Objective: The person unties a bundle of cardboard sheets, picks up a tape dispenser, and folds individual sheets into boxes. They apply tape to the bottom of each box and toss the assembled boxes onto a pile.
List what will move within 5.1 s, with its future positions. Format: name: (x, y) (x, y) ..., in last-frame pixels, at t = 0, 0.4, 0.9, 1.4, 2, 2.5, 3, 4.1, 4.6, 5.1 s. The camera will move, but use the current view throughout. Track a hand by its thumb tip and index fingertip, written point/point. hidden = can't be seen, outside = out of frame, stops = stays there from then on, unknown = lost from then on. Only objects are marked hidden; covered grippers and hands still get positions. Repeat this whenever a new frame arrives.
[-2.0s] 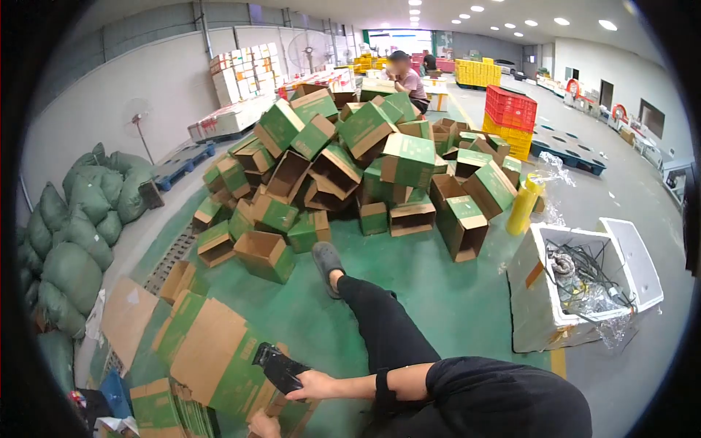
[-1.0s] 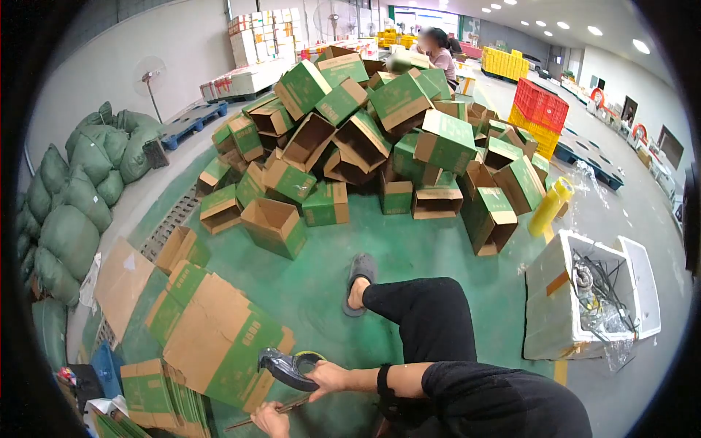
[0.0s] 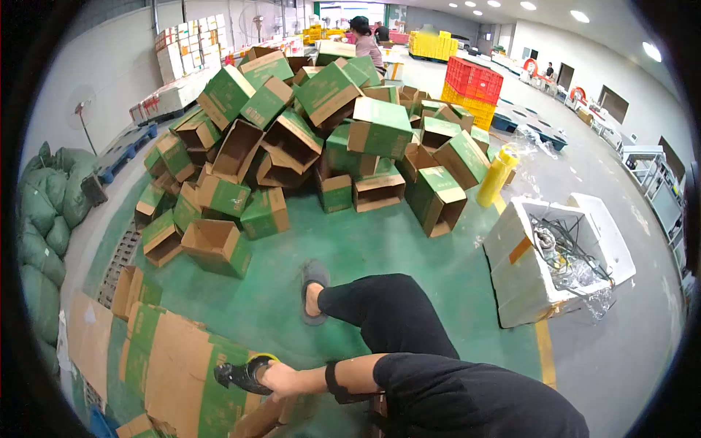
black tape dispenser with yellow tape roll: (241, 370) (229, 367) (229, 407) (251, 402) (246, 394) (276, 405) (269, 397) (264, 403) (267, 394) outside
green and brown cardboard box: (272, 422) (279, 419) (288, 414) (289, 421) (285, 414) (285, 414) (273, 426) (288, 414) (284, 415) (281, 424)

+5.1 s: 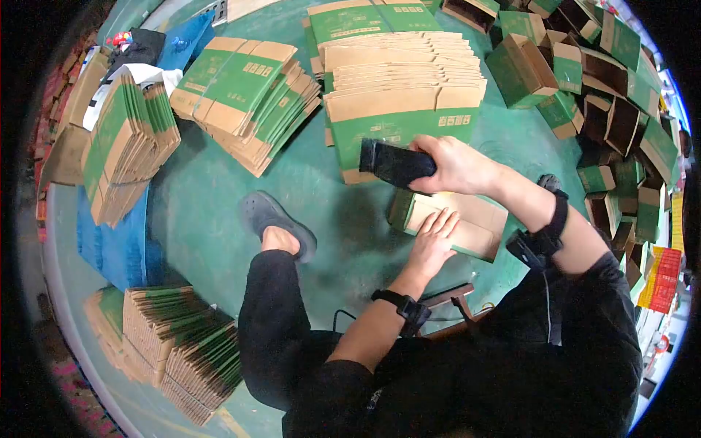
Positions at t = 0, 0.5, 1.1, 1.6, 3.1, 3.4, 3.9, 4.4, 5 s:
black tape dispenser with yellow tape roll: (399, 163) (395, 194) (519, 238) (514, 255) (597, 181) (536, 181) (519, 188) (518, 170) (505, 157)
green and brown cardboard box: (451, 221) (447, 222) (474, 218) (470, 227) hidden hidden hidden hidden hidden
green and brown cardboard box: hidden hidden hidden hidden (499, 200) (500, 205) (474, 200) (492, 220) (494, 221)
left hand: (453, 253)/(459, 221) (448, 242)/(455, 227) (457, 183)/(438, 161) (446, 181)/(423, 158) (483, 196)/(493, 189) (486, 208)/(483, 200) (450, 174)/(438, 155) (449, 213)/(434, 198) (487, 244)/(466, 221)
right hand: (419, 183)/(410, 150) (362, 180)/(372, 169) (539, 257)/(532, 239) (508, 232)/(498, 235) (586, 222)/(588, 203) (535, 222)/(542, 200) (519, 237)/(522, 211) (514, 213)/(519, 196) (506, 191)/(511, 177)

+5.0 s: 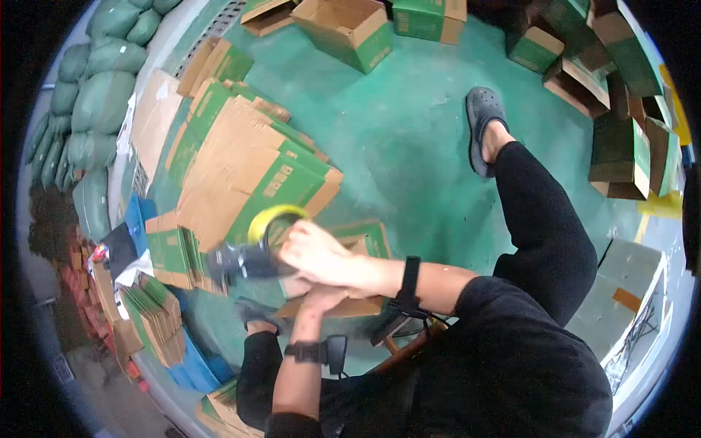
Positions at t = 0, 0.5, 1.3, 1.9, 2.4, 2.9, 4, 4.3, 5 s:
black tape dispenser with yellow tape roll: (261, 246) (308, 225) (279, 247) (249, 298) (243, 318) (261, 292) (412, 259) (433, 270) (589, 73)
green and brown cardboard box: (337, 274) (326, 281) (316, 276) (317, 280) (328, 278) (296, 293) (332, 257) (353, 232) hidden
green and brown cardboard box: hidden hidden hidden hidden hidden hidden (235, 200) (235, 200) (263, 176)
left hand: (361, 286)/(343, 265) (281, 296)/(265, 285) (331, 303)/(310, 281) (326, 301)/(313, 283) (332, 294)/(316, 277) (308, 295)/(301, 278) (286, 236)/(283, 245) (302, 184)/(287, 182) (241, 189)/(216, 170)
right hand: (296, 264)/(285, 252) (335, 261)/(327, 243) (314, 266)/(288, 255) (232, 298)/(240, 284) (244, 327)/(235, 306) (238, 295)/(240, 280) (384, 248)/(402, 242) (402, 239)/(419, 231) (628, 133)/(577, 89)

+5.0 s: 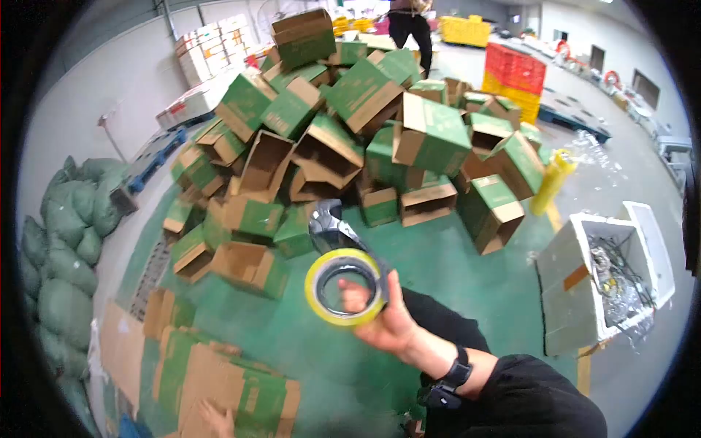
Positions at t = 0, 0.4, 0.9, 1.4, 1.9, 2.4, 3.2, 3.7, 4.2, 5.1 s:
black tape dispenser with yellow tape roll: (344, 268) (292, 342) (297, 424) (306, 408) (292, 413) (265, 413) (240, 419) (279, 421) (295, 428) outside
green and brown cardboard box: (239, 396) (239, 411) outside outside outside outside outside outside outside outside
left hand: (227, 407)/(203, 396) (250, 430)/(223, 421) outside outside outside outside outside outside outside outside
right hand: (387, 270)/(344, 282) (294, 358)/(280, 356) outside/(321, 425) (325, 437)/(326, 414) (323, 429)/(318, 419) (297, 434)/(288, 422) (279, 435)/(267, 425) (310, 437)/(299, 431) (305, 436)/(300, 427) outside

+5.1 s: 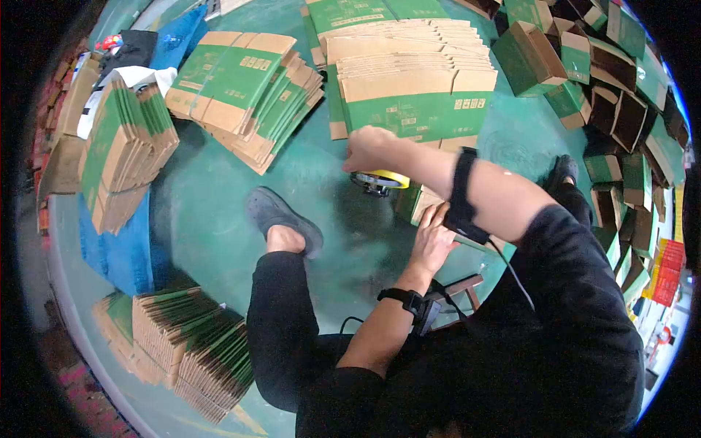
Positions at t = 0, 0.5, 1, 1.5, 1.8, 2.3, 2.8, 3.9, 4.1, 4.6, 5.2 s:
black tape dispenser with yellow tape roll: (379, 181) (524, 230) (547, 248) (545, 253) (651, 240) (606, 212) (552, 198) (598, 175) (610, 183) (513, 177) (520, 143)
green and brown cardboard box: (451, 214) (448, 207) (426, 213) (463, 166) (642, 209) stops
green and brown cardboard box: (418, 107) (418, 107) (418, 107) (418, 107) (418, 107) (418, 107) (418, 107) (439, 94) (448, 147) (447, 187) (455, 180)
left hand: (455, 244)/(460, 220) (458, 245)/(465, 221) (462, 165)/(440, 171) (567, 139)/(547, 112) unknown
right hand: (345, 175)/(352, 159) (544, 247)/(535, 231) (554, 256)/(548, 245) (553, 227)/(544, 229) (657, 255)/(655, 240) (613, 233)/(612, 217) (579, 189)/(570, 189) (615, 203)/(598, 190) (613, 220)/(599, 198) (515, 224)/(522, 200) (519, 186)/(526, 166)

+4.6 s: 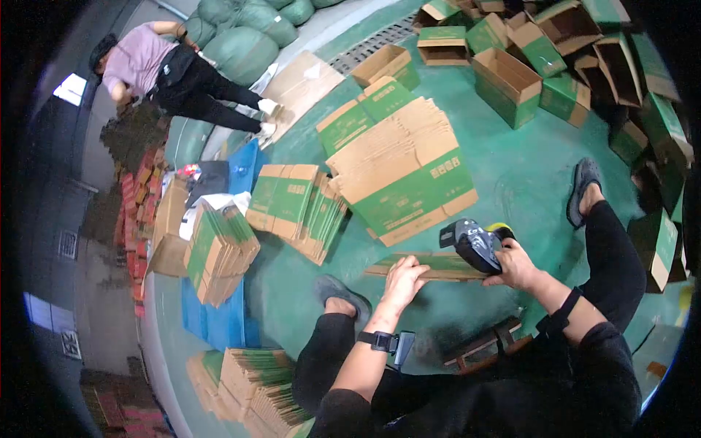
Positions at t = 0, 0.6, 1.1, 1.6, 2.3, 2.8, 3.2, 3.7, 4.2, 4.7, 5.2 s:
black tape dispenser with yellow tape roll: (476, 243) (483, 205) (458, 185) (451, 175) (452, 210) (434, 212) (372, 250) (495, 246) (533, 249) (594, 208) (632, 152)
green and brown cardboard box: (433, 267) (441, 259) (444, 253) (444, 261) (454, 256) (455, 253) (448, 258) (458, 250) (458, 251) (567, 109) hidden
left hand: (427, 282)/(428, 271) (395, 262)/(376, 257) (400, 254)/(394, 251) (470, 275)/(438, 248) (420, 238)/(404, 229) (451, 284)/(445, 253) (451, 282)/(445, 255) (451, 282)/(446, 260) (434, 225)/(419, 235) (614, 53)/(594, 13) (411, 152)/(392, 129)
right hand: (487, 288)/(495, 261) (490, 249)/(500, 223) (461, 220)/(467, 204) (454, 212)/(454, 195) (460, 246)/(451, 225) (458, 238)/(442, 225) (351, 247)/(357, 236) (517, 253)/(505, 239) (533, 251)/(528, 245) (612, 184)/(599, 179) (658, 183)/(639, 165)

